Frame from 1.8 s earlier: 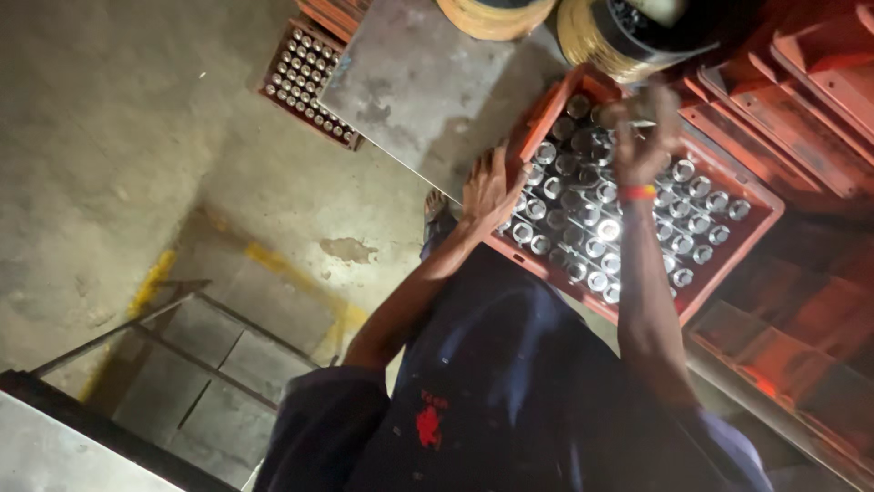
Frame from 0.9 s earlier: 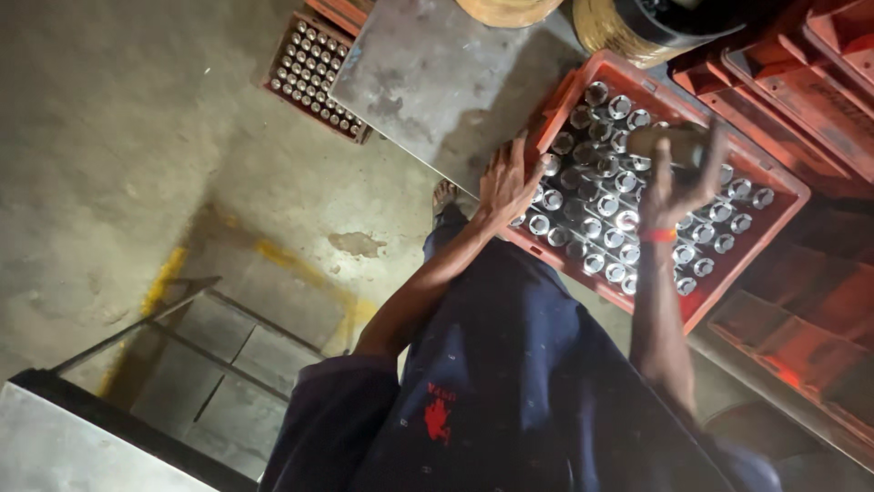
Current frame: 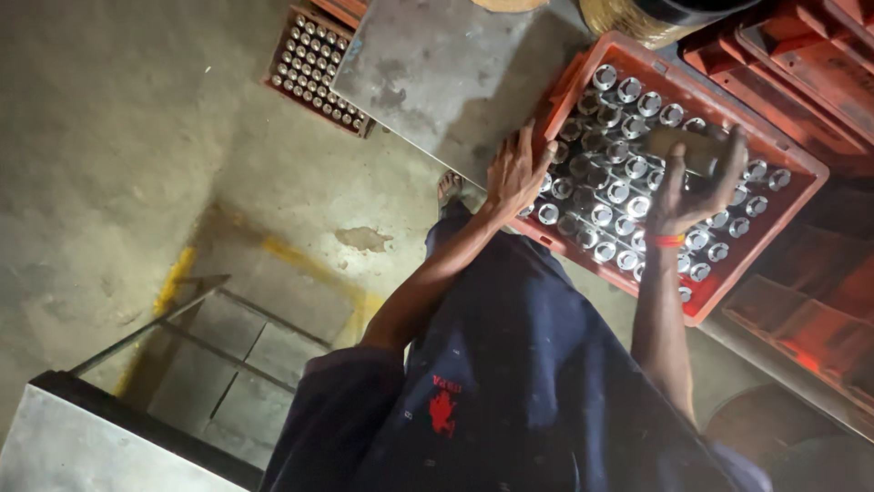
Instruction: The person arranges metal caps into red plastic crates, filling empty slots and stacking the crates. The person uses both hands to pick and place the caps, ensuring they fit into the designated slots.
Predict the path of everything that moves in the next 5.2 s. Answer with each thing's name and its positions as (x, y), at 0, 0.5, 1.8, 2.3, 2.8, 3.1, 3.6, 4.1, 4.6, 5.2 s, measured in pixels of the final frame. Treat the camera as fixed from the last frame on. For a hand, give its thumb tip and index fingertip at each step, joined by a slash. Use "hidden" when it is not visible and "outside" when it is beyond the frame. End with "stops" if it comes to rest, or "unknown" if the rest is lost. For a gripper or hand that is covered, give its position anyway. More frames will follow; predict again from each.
cream cylindrical tapping block: (683, 148) (621, 165) (643, 200) (597, 220) (586, 233) (614, 205) (572, 188) (596, 197) (617, 147) (658, 120)
left hand: (555, 142)/(533, 112) (558, 143)/(536, 118) (556, 150)/(536, 124) (552, 149)/(535, 125) (556, 153)/(537, 126) (555, 148)/(538, 122) (539, 153)/(524, 137) (538, 148)/(527, 135) (546, 150)/(523, 129) (556, 163)/(535, 116)
right hand: (672, 147)/(726, 129) (614, 171)/(653, 147) (631, 206)/(678, 197) (579, 238)/(598, 222) (589, 240)/(606, 223) (596, 211)/(622, 189) (581, 191)/(596, 172) (586, 199)/(621, 182) (601, 160)/(635, 141) (636, 127)/(684, 106)

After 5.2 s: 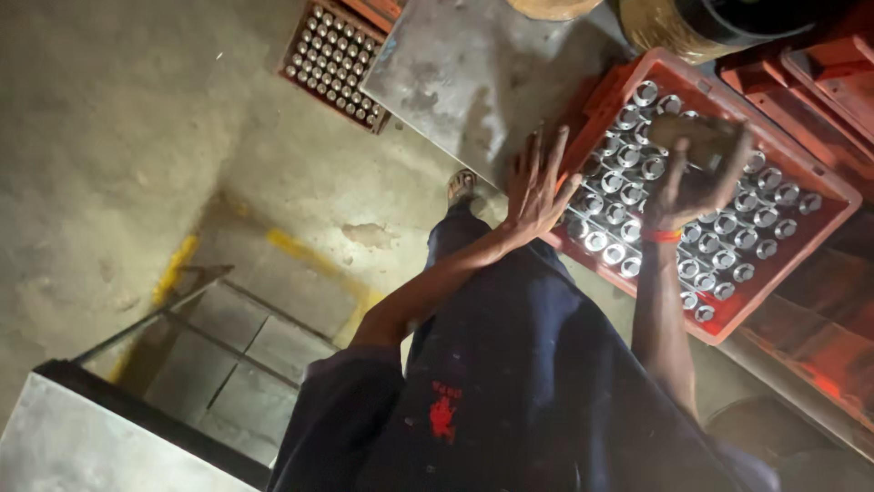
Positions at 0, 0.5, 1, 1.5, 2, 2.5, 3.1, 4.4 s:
cream cylindrical tapping block: (690, 137) (672, 114) (670, 91) (740, 87) (675, 133) (674, 174) (684, 297) (634, 227)
left hand: (580, 173)/(562, 124) (580, 182)/(563, 131) (583, 186)/(568, 132) (585, 182)/(571, 131) (576, 181)/(562, 131) (548, 163)/(531, 122) (501, 141)/(467, 105) (614, 212)/(614, 189)
right hand: (666, 142)/(718, 125) (657, 120)/(693, 93) (676, 87)/(734, 51) (717, 81)/(781, 49) (660, 114)/(704, 88) (647, 174)/(685, 151) (654, 292)/(682, 279) (677, 234)/(708, 209)

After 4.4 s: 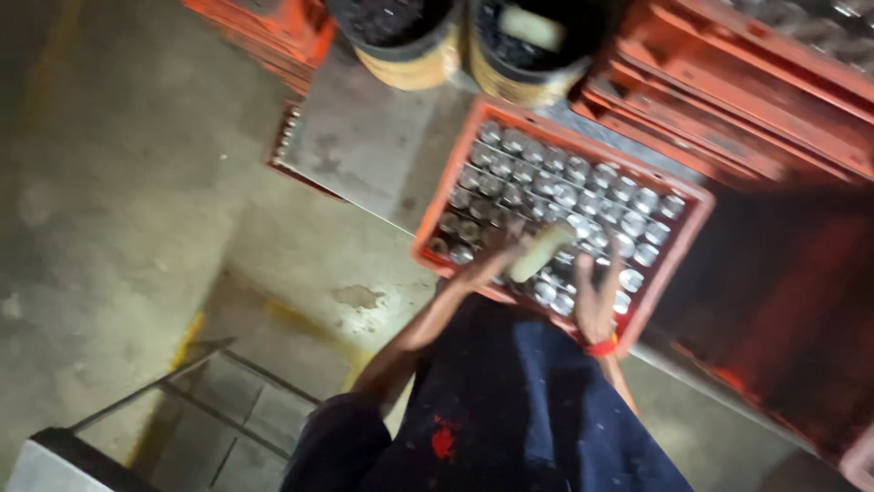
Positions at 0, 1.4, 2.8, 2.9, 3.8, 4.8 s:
red plastic crate of capped metal cylinders: (560, 225) (527, 239) (626, 225) (624, 224) (644, 233) (447, 252)
cream cylindrical tapping block: (541, 251) (391, 18) (391, 18) (391, 18) (391, 18) hidden
left hand: (536, 242)/(538, 222) (448, 187)/(452, 175) (519, 172)/(519, 153) (522, 172)/(517, 147) (403, 204)/(401, 184) (320, 348)/(317, 356)
right hand: (592, 255)/(618, 227) (582, 329)/(587, 341) (635, 309)/(682, 321) (616, 299)/(667, 300) (608, 282)/(654, 262) (392, 295)/(392, 277)

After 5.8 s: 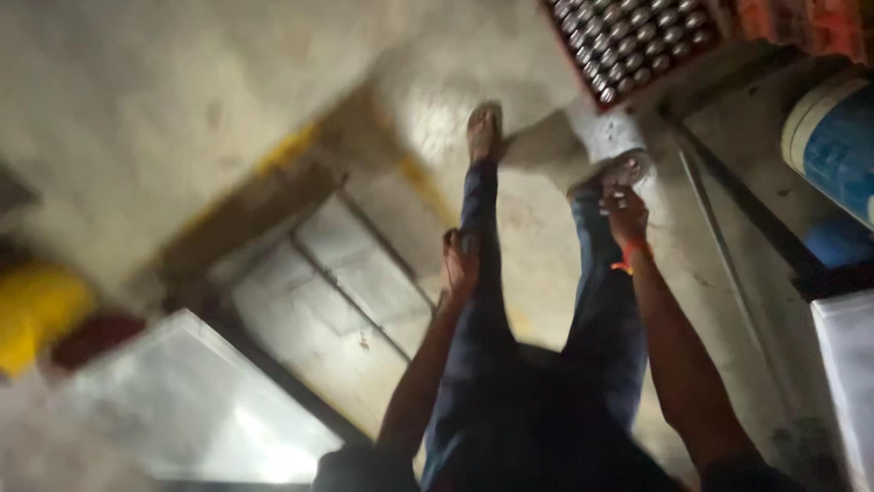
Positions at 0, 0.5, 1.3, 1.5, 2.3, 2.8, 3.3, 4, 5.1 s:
brownish-red crate of metal cylinders: (631, 30) (637, 60) (578, 69) (565, 100) (543, 192) (474, 279) (680, 313) outside outside
left hand: (479, 231)/(473, 213) (524, 191)/(525, 185) (503, 172)/(498, 163) (500, 131)/(490, 110) (520, 127)/(495, 124) (363, 218)/(372, 207) (594, 222)/(575, 200) (850, 251)/(783, 228) outside
right hand: (600, 164)/(603, 153) (649, 104)/(656, 104) (580, 132)/(582, 133) (571, 164)/(572, 166) (571, 277)/(570, 277) (585, 342)/(607, 316) (791, 368)/(756, 364) outside outside

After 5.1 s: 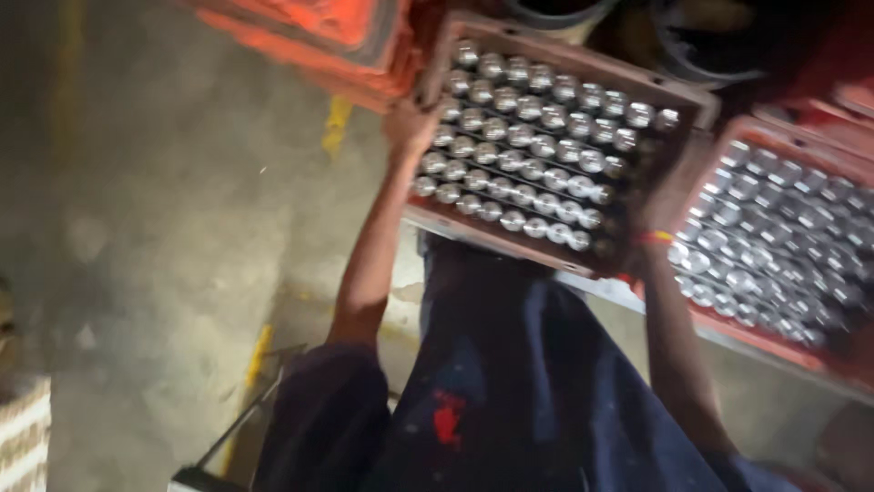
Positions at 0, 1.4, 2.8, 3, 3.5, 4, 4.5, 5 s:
handful of small black caps: hidden hidden (558, 190) (543, 206) (519, 200) (508, 197) (528, 216) (515, 205)
left hand: (454, 94)/(430, 92) (399, 165)/(393, 159) (537, 163)/(566, 171) (543, 169)/(576, 174) (526, 165)/(532, 174) (510, 163)/(522, 160) (538, 187)/(551, 190) (520, 175)/(531, 185)
right hand: (670, 158)/(708, 121) (664, 3)/outside (574, 135)/(573, 142) (526, 189)/(533, 180) (655, 130)/(665, 120) (652, 138)/(666, 117) (599, 191)/(603, 179) (660, 148)/(650, 140)

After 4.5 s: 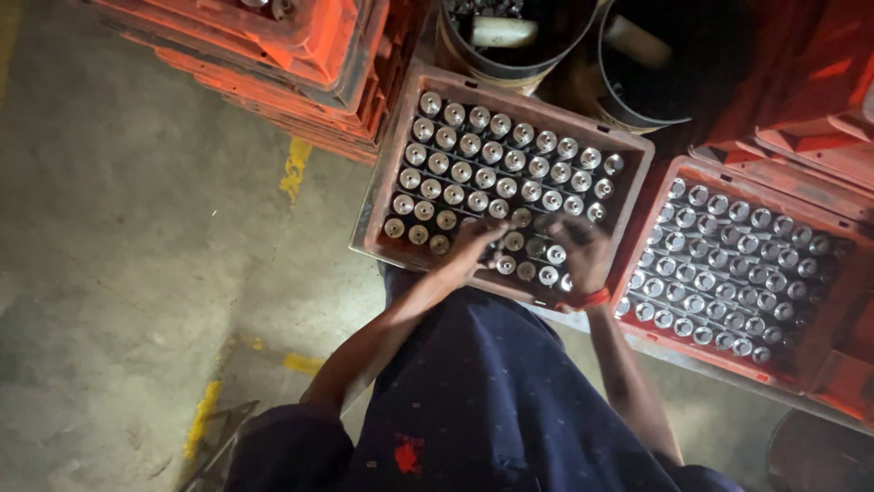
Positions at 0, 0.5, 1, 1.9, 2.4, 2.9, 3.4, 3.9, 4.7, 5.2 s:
handful of small black caps: (493, 251) (480, 241) (507, 272) (496, 255) (482, 256) (500, 262) (476, 264) (510, 292) (493, 268) (512, 295)
left hand: (501, 223)/(513, 226) (484, 212)/(495, 221) (515, 239)/(521, 244) (504, 228)/(513, 237) (484, 231)/(495, 245) (510, 242)/(523, 231) (481, 239)/(489, 245) (525, 272)/(535, 267) (498, 243)/(508, 245) (530, 280)/(534, 274)
right hand: (558, 225)/(561, 214) (608, 186)/(598, 179) (534, 247)/(535, 235) (562, 233)/(571, 228) (572, 249)/(574, 233) (563, 249)/(574, 239) (563, 273)/(566, 257) (544, 280)/(541, 267) (570, 289)/(567, 283) (543, 292)/(548, 271)

